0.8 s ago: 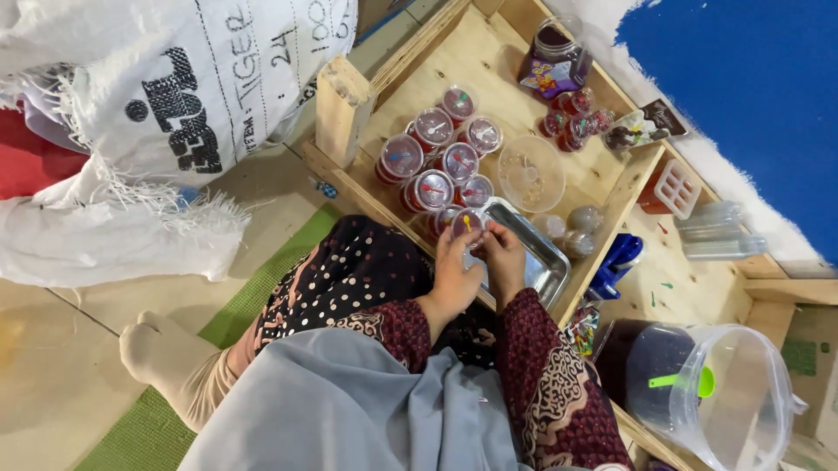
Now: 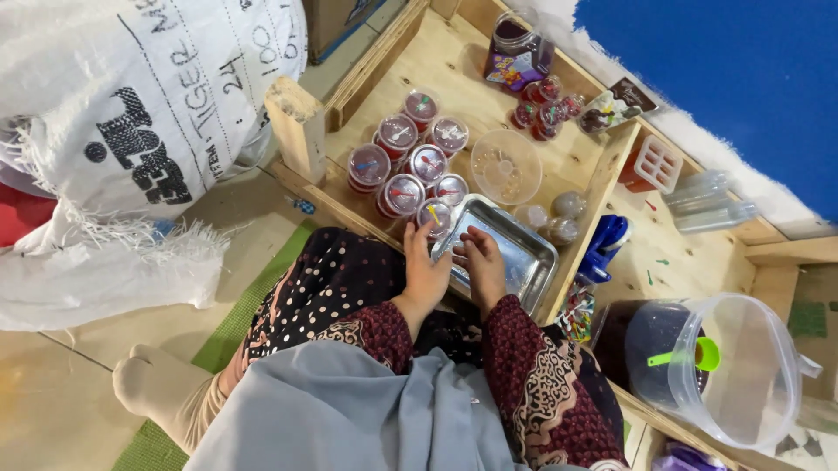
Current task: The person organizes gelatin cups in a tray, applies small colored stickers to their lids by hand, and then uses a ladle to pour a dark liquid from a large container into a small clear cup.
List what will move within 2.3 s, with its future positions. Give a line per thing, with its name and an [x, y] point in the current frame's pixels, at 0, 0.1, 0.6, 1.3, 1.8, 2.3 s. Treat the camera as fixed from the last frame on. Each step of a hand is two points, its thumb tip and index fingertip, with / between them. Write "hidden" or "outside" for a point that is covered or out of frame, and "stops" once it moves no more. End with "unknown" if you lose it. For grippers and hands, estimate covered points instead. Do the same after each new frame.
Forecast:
left hand: [449, 253]/[433, 219] [450, 259]/[436, 226] [481, 308]/[490, 292] [511, 287]/[516, 263] [519, 242]/[518, 219] [513, 247]/[517, 225]
right hand: [469, 243]/[471, 227] [478, 255]/[480, 241] [499, 296]/[502, 284] [506, 278]/[506, 267] [533, 220]/[546, 205] [543, 218]/[564, 199]

